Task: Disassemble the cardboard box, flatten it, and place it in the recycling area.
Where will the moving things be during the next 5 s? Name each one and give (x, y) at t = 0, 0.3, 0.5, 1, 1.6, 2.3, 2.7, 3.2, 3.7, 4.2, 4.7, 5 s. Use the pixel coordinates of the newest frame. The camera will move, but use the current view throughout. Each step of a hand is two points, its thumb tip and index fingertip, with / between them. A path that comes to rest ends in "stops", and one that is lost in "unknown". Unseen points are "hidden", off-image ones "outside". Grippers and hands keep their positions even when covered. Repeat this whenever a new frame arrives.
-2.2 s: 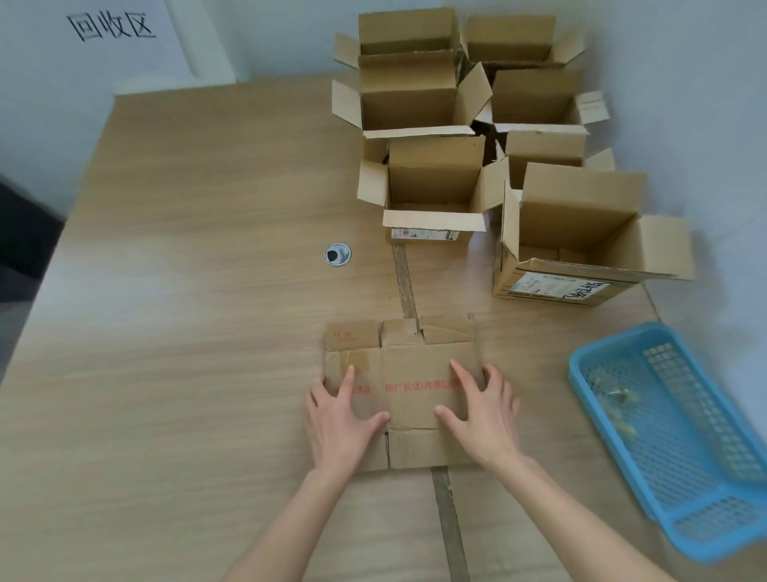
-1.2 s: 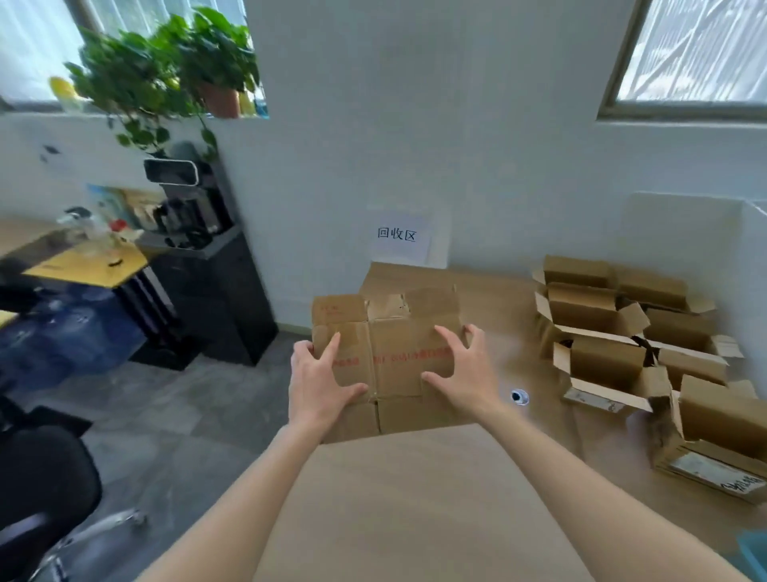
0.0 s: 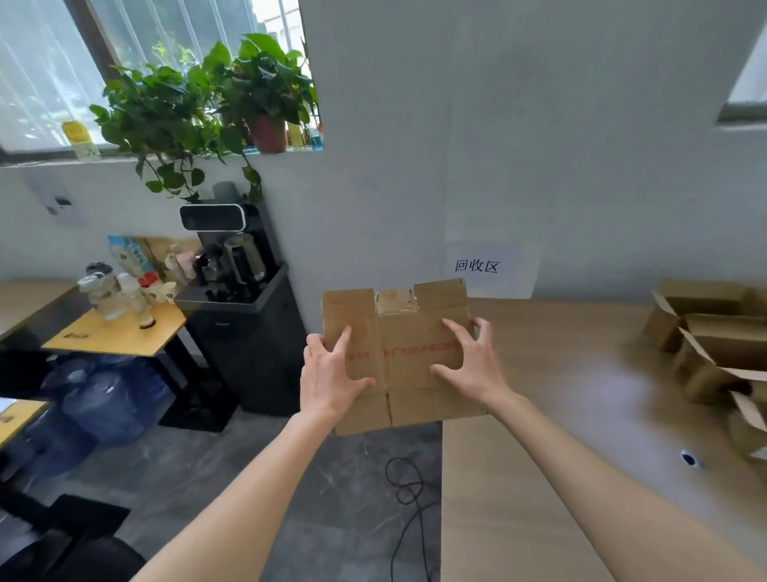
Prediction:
flattened cardboard box with red print: (401, 355) (477, 357) (500, 360) (492, 353) (479, 326) (479, 329) (480, 326) (480, 319) stops
left hand: (374, 378)/(342, 322) (448, 363)/(429, 312) (472, 360)/(455, 317) (474, 345)/(458, 319) (477, 321)/(456, 306) (480, 325)/(457, 308) (478, 321)/(463, 304) (535, 332)/(527, 300) outside outside outside outside
right hand: (431, 369)/(445, 323) (502, 366)/(522, 329) (518, 363)/(540, 332) (507, 349)/(520, 327) (491, 317)/(504, 309) (491, 320)/(506, 311) (494, 316)/(508, 305) (557, 341)/(577, 318) outside outside outside outside

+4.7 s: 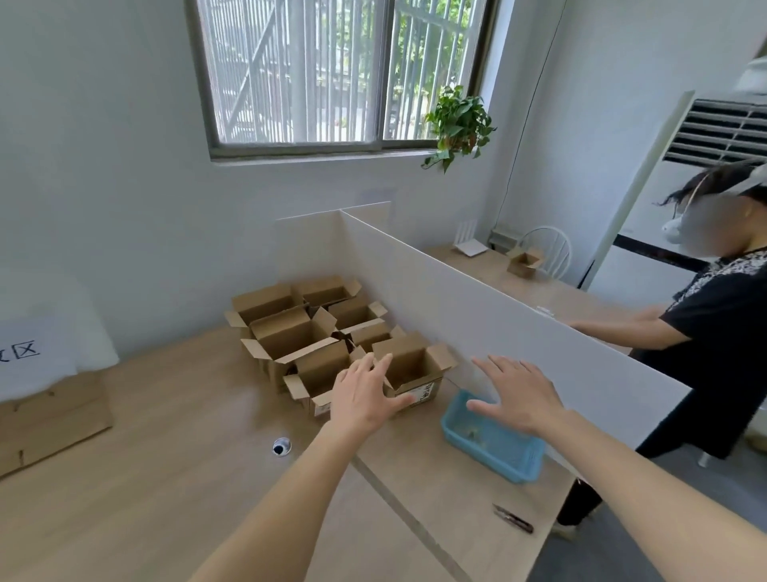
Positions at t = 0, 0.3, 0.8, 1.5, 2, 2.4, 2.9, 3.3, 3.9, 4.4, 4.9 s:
cardboard box with white shipping label: (411, 368) (411, 368) (411, 368) (436, 361) (404, 371) (371, 429) (372, 487) (379, 521) (376, 514) (374, 516) (376, 523)
left hand: (414, 391)/(388, 348) (416, 392)/(389, 360) (419, 404)/(388, 385) (441, 375)/(402, 357) (406, 380)/(364, 373) (361, 427)/(346, 442) (384, 532)/(347, 457) (373, 549)/(339, 491) (388, 489)/(361, 471) (388, 485)/(362, 476) (405, 507)/(380, 480)
right hand: (468, 398)/(474, 354) (463, 392)/(468, 359) (445, 393)/(452, 373) (449, 365)/(450, 349) (454, 411)/(446, 352) (418, 480)/(383, 422) (409, 519)/(366, 449) (400, 512)/(374, 476) (404, 506)/(390, 462) (396, 483)/(384, 460) (425, 522)/(413, 504)

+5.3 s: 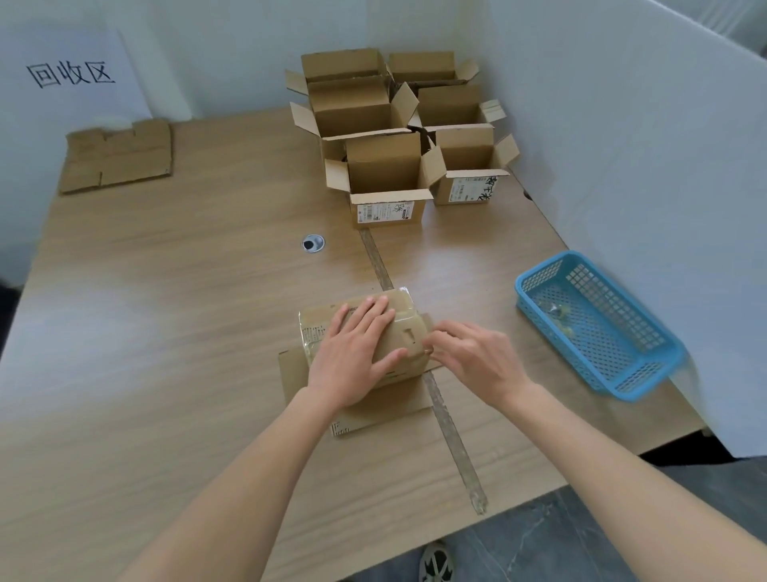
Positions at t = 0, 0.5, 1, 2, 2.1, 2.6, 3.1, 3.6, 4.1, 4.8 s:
left hand: (403, 346)/(389, 306) (403, 345)/(389, 308) (401, 343)/(388, 306) (402, 345)/(390, 307) (401, 347)/(390, 307) (399, 361)/(394, 323) (382, 366)/(386, 337) (383, 369)/(386, 339) (409, 373)/(391, 319) (407, 373)/(396, 321)
right hand: (433, 357)/(433, 350) (430, 359)/(433, 353) (424, 360)/(423, 352) (446, 333)/(446, 334) (441, 328)/(436, 326) (442, 315)/(443, 316) (413, 348)/(413, 342) (419, 328)/(404, 313) (423, 332)/(414, 333) (422, 339)/(420, 332)

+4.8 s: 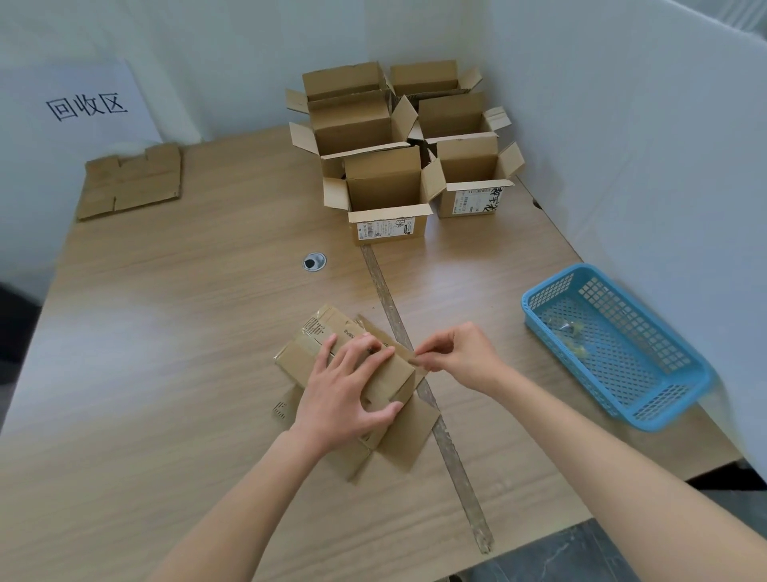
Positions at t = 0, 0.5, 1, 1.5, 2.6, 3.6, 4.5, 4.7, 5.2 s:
cardboard box with white shipping label: (351, 379) (352, 377) (351, 378) (353, 379) (388, 364) (387, 371) stops
crumpled piece of clear tape: (417, 364) (416, 363) (411, 364) (451, 347) hidden (640, 390) stops
left hand: (401, 403)/(391, 347) (403, 402)/(394, 348) (401, 401)/(393, 348) (402, 400)/(393, 347) (438, 383)/(427, 341) (411, 382)/(404, 328) (421, 428)/(407, 328) stops
right hand: (418, 364)/(416, 357) (417, 361)/(426, 345) (416, 374)/(406, 364) (453, 350)/(449, 318) (627, 374)/(613, 355) (437, 388)/(448, 362) (428, 403)/(439, 378) (422, 408)/(439, 378) (418, 410)/(438, 376)

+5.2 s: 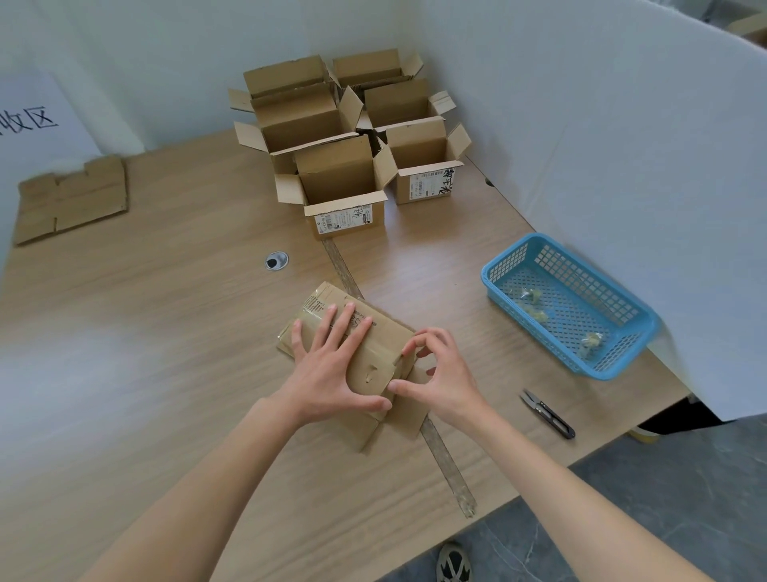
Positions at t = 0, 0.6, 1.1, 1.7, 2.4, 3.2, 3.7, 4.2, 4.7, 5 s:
cardboard box with white shipping label: (352, 358) (351, 357) (352, 357) (353, 357) (351, 356) (352, 357) (354, 357) (349, 356) (344, 358) (337, 363)
left hand: (392, 403)/(369, 314) (389, 383)/(369, 318) (388, 384)/(371, 319) (386, 391)/(373, 323) (386, 391)/(372, 324) (386, 392)/(372, 324) (388, 392)/(373, 325) (371, 400)/(370, 324) (369, 401)/(370, 325) (350, 414)/(346, 315)
right hand: (388, 388)/(405, 353) (389, 383)/(405, 355) (391, 379)/(405, 354) (401, 382)/(395, 349) (395, 385)/(401, 381) (399, 380)/(403, 384) (410, 386)/(415, 356) (399, 372)/(403, 357) (388, 359)/(394, 357) (381, 335)/(357, 332)

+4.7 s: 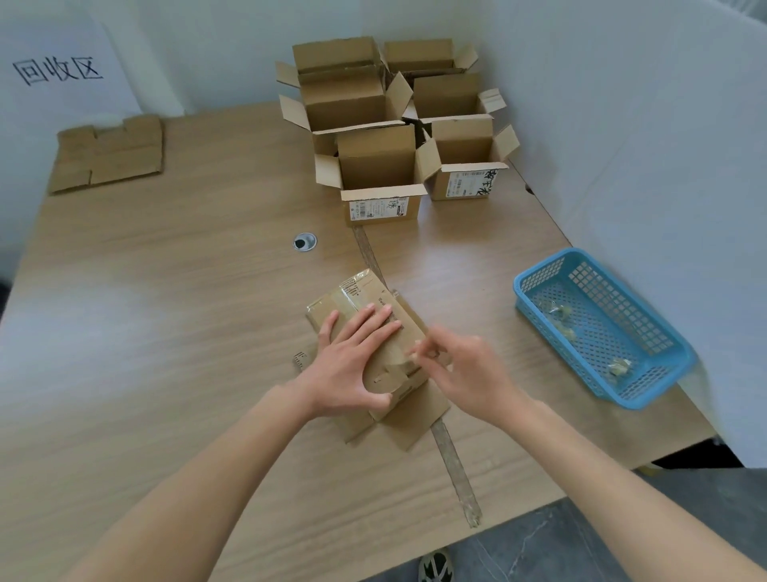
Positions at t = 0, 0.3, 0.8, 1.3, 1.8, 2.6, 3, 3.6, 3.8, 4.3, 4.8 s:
cardboard box with white shipping label: (369, 350) (363, 355) (360, 373) (363, 378) (365, 388) (358, 380) (348, 383) (354, 379) (351, 380) (345, 377) (342, 379)
left hand: (390, 397)/(399, 321) (370, 408)/(377, 307) (359, 406)/(349, 321) (364, 419)/(344, 324) (339, 428)/(350, 330) (382, 406)/(351, 323) (368, 416)/(349, 327) (369, 410)/(351, 324) (365, 408)/(348, 321) (362, 404)/(341, 317) (357, 408)/(342, 320)
right hand: (416, 358)/(423, 358) (411, 333)/(387, 327) (364, 389)/(350, 356) (379, 359)/(361, 353) (407, 308)/(395, 308) (431, 321)/(422, 305) (383, 368)/(404, 338) (423, 360)/(418, 364) (424, 371)/(413, 331) (415, 391)/(414, 384) (416, 379)/(413, 386)

